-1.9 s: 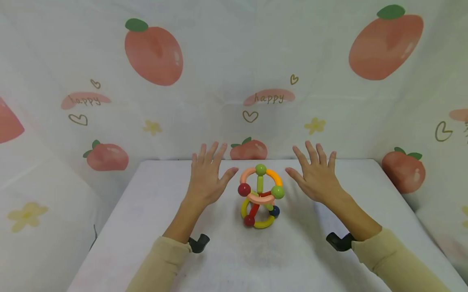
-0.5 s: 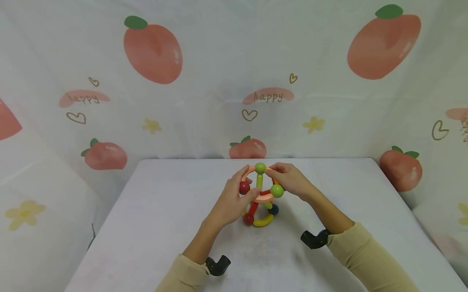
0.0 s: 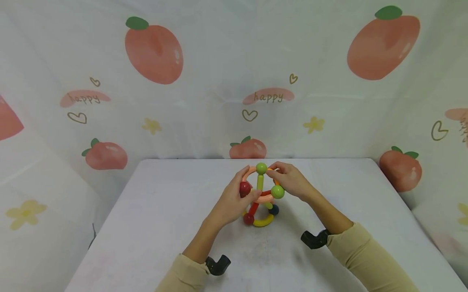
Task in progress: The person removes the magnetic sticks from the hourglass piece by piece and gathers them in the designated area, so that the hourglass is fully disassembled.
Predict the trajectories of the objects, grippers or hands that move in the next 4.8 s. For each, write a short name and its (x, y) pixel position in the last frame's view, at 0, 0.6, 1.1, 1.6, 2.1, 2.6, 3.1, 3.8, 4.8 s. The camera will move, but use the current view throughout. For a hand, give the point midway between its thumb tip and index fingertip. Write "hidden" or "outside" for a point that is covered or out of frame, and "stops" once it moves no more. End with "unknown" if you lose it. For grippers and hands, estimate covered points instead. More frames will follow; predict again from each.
orange curved magnetic stick: (276, 176) (277, 174) (279, 172) (293, 170) (343, 193) (350, 201) stops
green magnetic ball: (278, 191) (278, 191) (278, 191) (278, 191) (278, 191) (278, 191) (277, 191) (279, 190) (290, 168)
left hand: (254, 180) (253, 180) (257, 187) (256, 189) (256, 189) (255, 189) (256, 188) stops
right hand: (264, 174) (268, 173) (271, 170) (288, 167) (339, 192) (339, 191) (274, 190) (271, 193) (287, 168)

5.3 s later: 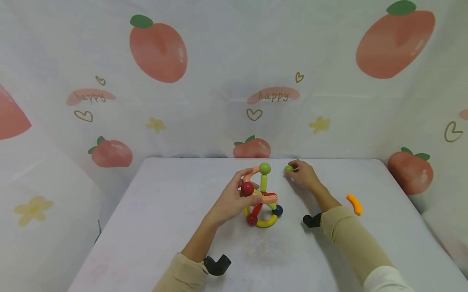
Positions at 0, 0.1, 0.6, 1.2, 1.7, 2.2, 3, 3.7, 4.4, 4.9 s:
green magnetic ball: (265, 168) (265, 168) (265, 168) (266, 169) (271, 166) (292, 164) (295, 169) stops
pink curved magnetic stick: (252, 173) (252, 173) (252, 173) (252, 173) (252, 173) (252, 173) (252, 173) (257, 175) (260, 174) (289, 164)
right hand: (286, 170) (287, 169) (268, 164) (260, 170) (266, 165) (290, 163) (294, 163) (261, 175) (259, 174) (288, 165)

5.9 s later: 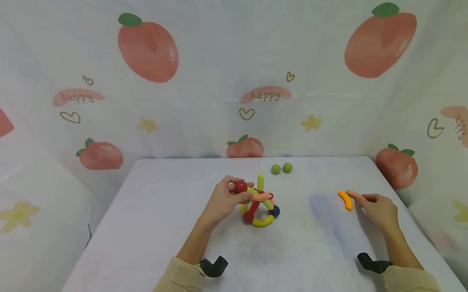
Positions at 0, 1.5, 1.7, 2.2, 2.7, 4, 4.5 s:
pink curved magnetic stick: (260, 197) (262, 190) (263, 190) (284, 184) (327, 196) (333, 201) (333, 201)
right hand: (361, 198) (263, 189) (262, 187) (284, 186) (326, 196) (244, 188) (242, 185)

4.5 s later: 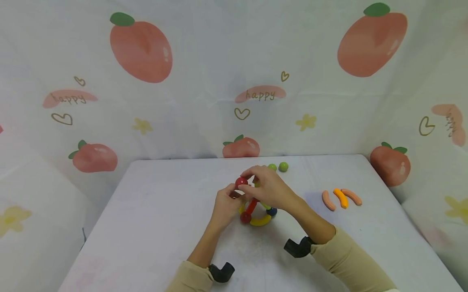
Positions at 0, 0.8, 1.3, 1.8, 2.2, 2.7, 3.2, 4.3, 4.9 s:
red magnetic ball: (241, 183) (272, 157) (295, 170) stops
light green straight magnetic stick: (249, 190) (249, 190) (249, 190) (249, 190) (249, 189) (249, 189) (220, 186) (175, 214) (175, 214)
left hand: (247, 192) (249, 192) (250, 192) (250, 191) (250, 190) (250, 190) (220, 184) (219, 186) (260, 178)
right hand: (238, 185) (270, 156) (296, 168) (296, 168) (266, 193) (253, 197) stops

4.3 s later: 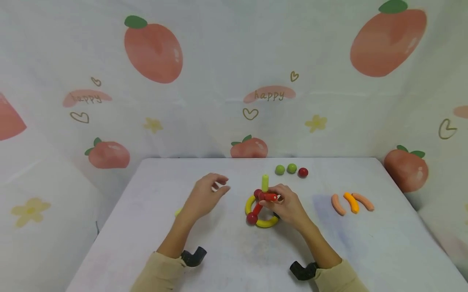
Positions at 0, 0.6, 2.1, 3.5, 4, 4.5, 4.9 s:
light green straight magnetic stick: (265, 182) (265, 182) hidden (173, 207) stops
red straight magnetic stick: (271, 197) (271, 196) (271, 197) (229, 182) (192, 203) stops
left hand: (225, 185) (267, 179) (180, 196) (226, 174) (197, 195) (203, 196) (245, 201)

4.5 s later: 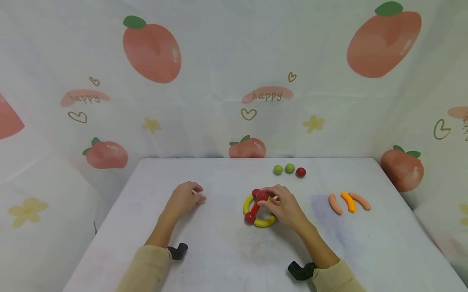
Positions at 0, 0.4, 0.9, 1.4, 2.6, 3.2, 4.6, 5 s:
red magnetic ball: (262, 196) (261, 196) (261, 195) (261, 195) (272, 183) (291, 175) (286, 177) (286, 177)
left hand: (202, 196) (244, 200) (257, 208) (257, 208) (258, 212) (257, 212) (255, 216) (254, 215)
right hand: (258, 199) (256, 199) (256, 199) (256, 197) (269, 183) (288, 176) (269, 209) (259, 206)

